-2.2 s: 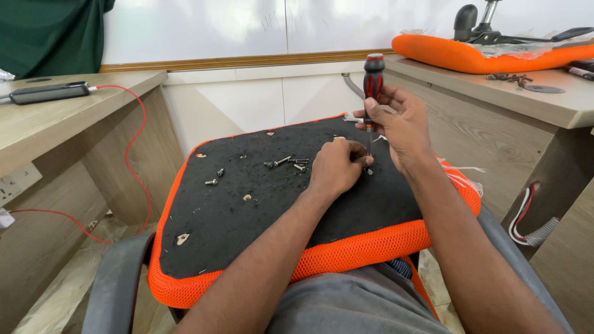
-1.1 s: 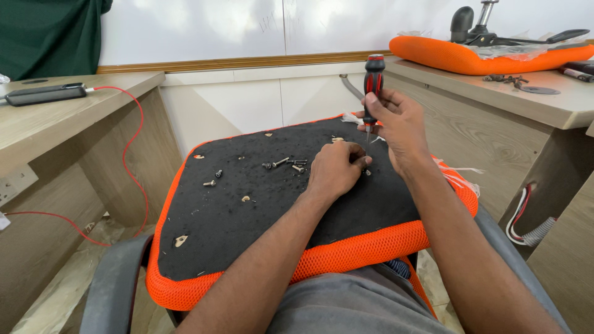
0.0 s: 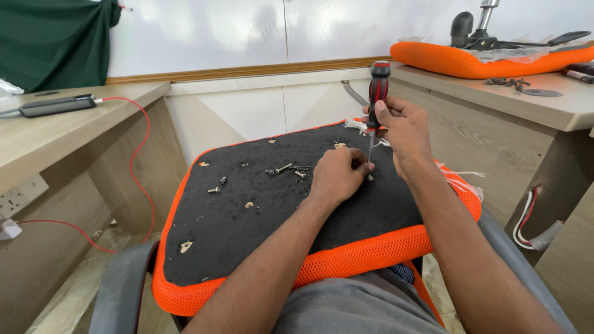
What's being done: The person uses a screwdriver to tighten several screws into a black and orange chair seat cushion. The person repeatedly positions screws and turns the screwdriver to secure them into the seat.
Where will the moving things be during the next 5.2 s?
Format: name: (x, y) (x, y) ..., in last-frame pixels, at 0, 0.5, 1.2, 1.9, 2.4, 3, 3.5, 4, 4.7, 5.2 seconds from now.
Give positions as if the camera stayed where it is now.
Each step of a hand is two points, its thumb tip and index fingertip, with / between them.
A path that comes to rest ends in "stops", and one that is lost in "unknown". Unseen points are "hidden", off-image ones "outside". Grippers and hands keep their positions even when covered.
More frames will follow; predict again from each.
left hand: (372, 165)/(365, 164) (372, 167)/(364, 163) (371, 168)/(364, 165) (372, 171)/(365, 167) (372, 171)/(365, 166) (372, 172)/(367, 166) (372, 172)/(367, 166) (375, 160)/(375, 153) (375, 162)/(371, 156) (374, 168)/(373, 159)

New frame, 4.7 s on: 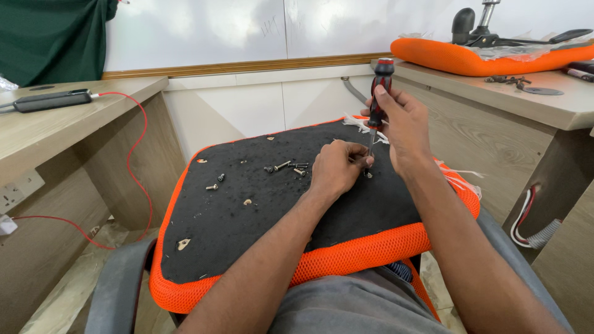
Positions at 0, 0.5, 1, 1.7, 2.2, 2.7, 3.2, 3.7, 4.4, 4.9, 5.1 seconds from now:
red and black screwdriver: (380, 100) (383, 107) (391, 107) (385, 107) (368, 110) (348, 111) (371, 118) (405, 109) (382, 103) (376, 102) (373, 103)
left hand: (372, 160)/(369, 153) (371, 166)/(370, 157) (368, 166)/(369, 158) (365, 167)/(370, 161) (367, 168)/(369, 162) (363, 169)/(364, 160) (359, 169)/(366, 164) (361, 168)/(369, 159) (366, 152)/(374, 147) (369, 157)/(371, 151) (370, 158)/(370, 152)
right hand: (380, 90)/(373, 94) (376, 87)/(374, 106) (385, 98)/(387, 116) (370, 84)/(371, 91) (340, 110)/(358, 120) (328, 118)/(340, 126) (345, 131)/(365, 133) (385, 96)/(401, 108) (389, 83)/(382, 90) (376, 92)/(371, 90) (374, 95)/(369, 92)

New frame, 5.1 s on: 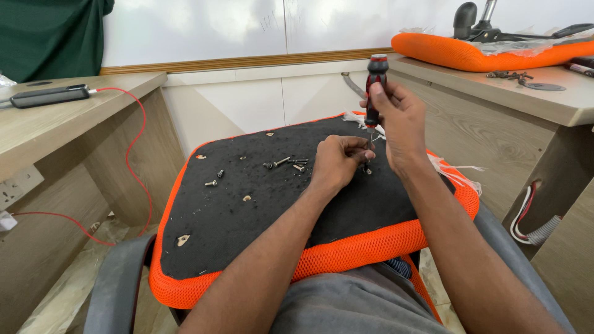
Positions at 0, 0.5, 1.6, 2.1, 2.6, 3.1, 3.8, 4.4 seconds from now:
red and black screwdriver: (375, 97) (374, 97) (367, 97) (368, 97) (374, 96) (372, 96) (430, 114) (408, 99)
left hand: (371, 154)/(372, 147) (370, 155)/(369, 147) (368, 155)/(366, 151) (367, 157)/(365, 152) (368, 157)/(364, 152) (368, 158)/(364, 153) (330, 123)/(348, 140) (354, 160)/(359, 153)
right hand: (375, 89)/(371, 86) (364, 95)/(368, 87) (370, 94)/(363, 90) (369, 96)/(365, 92) (371, 93)/(372, 88) (371, 92)/(366, 92) (448, 110)/(436, 107) (398, 93)/(402, 87)

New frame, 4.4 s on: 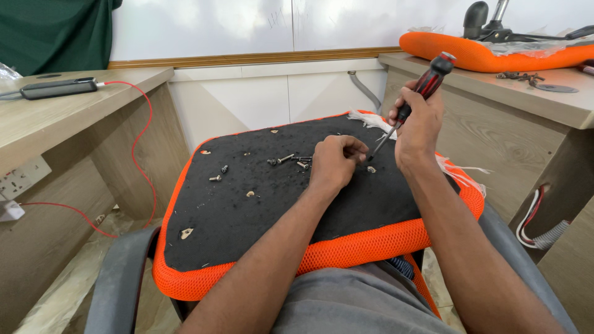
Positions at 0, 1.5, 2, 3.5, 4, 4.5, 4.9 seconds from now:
red and black screwdriver: (416, 96) (377, 92) (396, 89) (383, 99) (390, 98) (392, 104) (406, 105)
left hand: (359, 157)/(365, 150) (377, 152)/(374, 147) (382, 158)/(375, 151) (378, 160)/(373, 152) (373, 149)/(376, 146) (371, 157)/(374, 150) (373, 158)/(374, 150)
right hand: (406, 89)/(411, 84) (376, 87)/(370, 89) (381, 74)/(386, 82) (359, 96)/(384, 100) (356, 89)/(379, 97) (365, 114)/(394, 111) (380, 104)/(397, 111)

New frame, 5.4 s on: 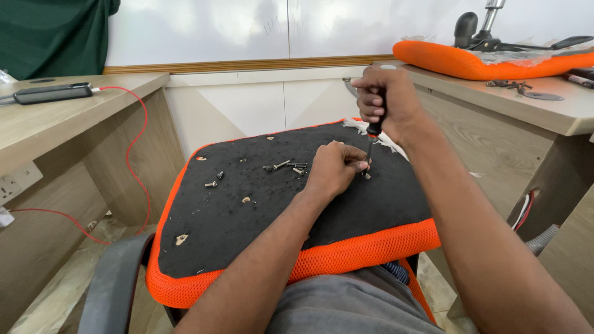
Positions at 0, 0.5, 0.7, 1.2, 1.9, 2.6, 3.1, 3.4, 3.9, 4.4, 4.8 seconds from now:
red and black screwdriver: (377, 117) (384, 105) (388, 96) (373, 104) (367, 103) (394, 107) (386, 116) (373, 119) (342, 134) (327, 143) (326, 144)
left hand: (366, 166)/(366, 157) (366, 167)/(364, 157) (364, 167)/(363, 157) (366, 169)/(362, 162) (371, 162)/(366, 158) (323, 131)/(324, 140) (310, 132)/(312, 156) (298, 125)/(302, 141) (312, 171)/(303, 161) (288, 177)/(298, 168) (280, 179)/(286, 157)
right hand: (357, 77)/(383, 86) (364, 75)/(382, 88) (367, 76)/(379, 89) (355, 75)/(366, 88) (341, 83)/(353, 97) (387, 76)/(402, 97) (356, 107)/(369, 115) (351, 107)/(374, 123) (320, 131)/(338, 146) (309, 142)/(330, 153) (309, 142)/(329, 155)

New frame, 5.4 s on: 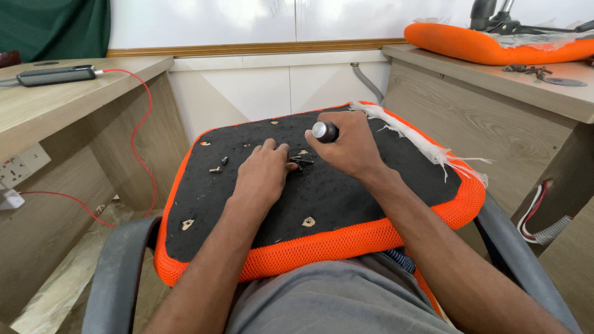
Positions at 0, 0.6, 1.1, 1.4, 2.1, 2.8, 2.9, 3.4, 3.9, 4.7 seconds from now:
red and black screwdriver: (325, 133) (365, 111) (370, 136) (383, 133) (378, 129) (371, 120) (378, 117) (340, 148) (339, 150) (341, 144)
black and orange seat cushion: (307, 186) (307, 186) (304, 185) (305, 182) (292, 173) stops
silver screw: hidden hidden (194, 164) (182, 171) (178, 157) (191, 150) (200, 140) (297, 186) (300, 195) (303, 186)
left hand: (294, 166)/(282, 162) (269, 168)/(272, 163) (193, 172)/(187, 172) (185, 176)/(184, 183) (181, 164)/(185, 165) (191, 155)/(192, 150) (197, 148)/(200, 142) (290, 188)/(293, 180) (295, 190)/(301, 192) (307, 192)/(302, 185)
right hand: (308, 134)/(325, 144) (354, 84)/(353, 107) (377, 140)/(391, 132) (387, 142)/(401, 134) (373, 129)/(389, 132) (367, 125)/(379, 126) (369, 124)/(381, 126) (338, 156)/(344, 154) (337, 157)/(343, 154) (348, 148)/(352, 139)

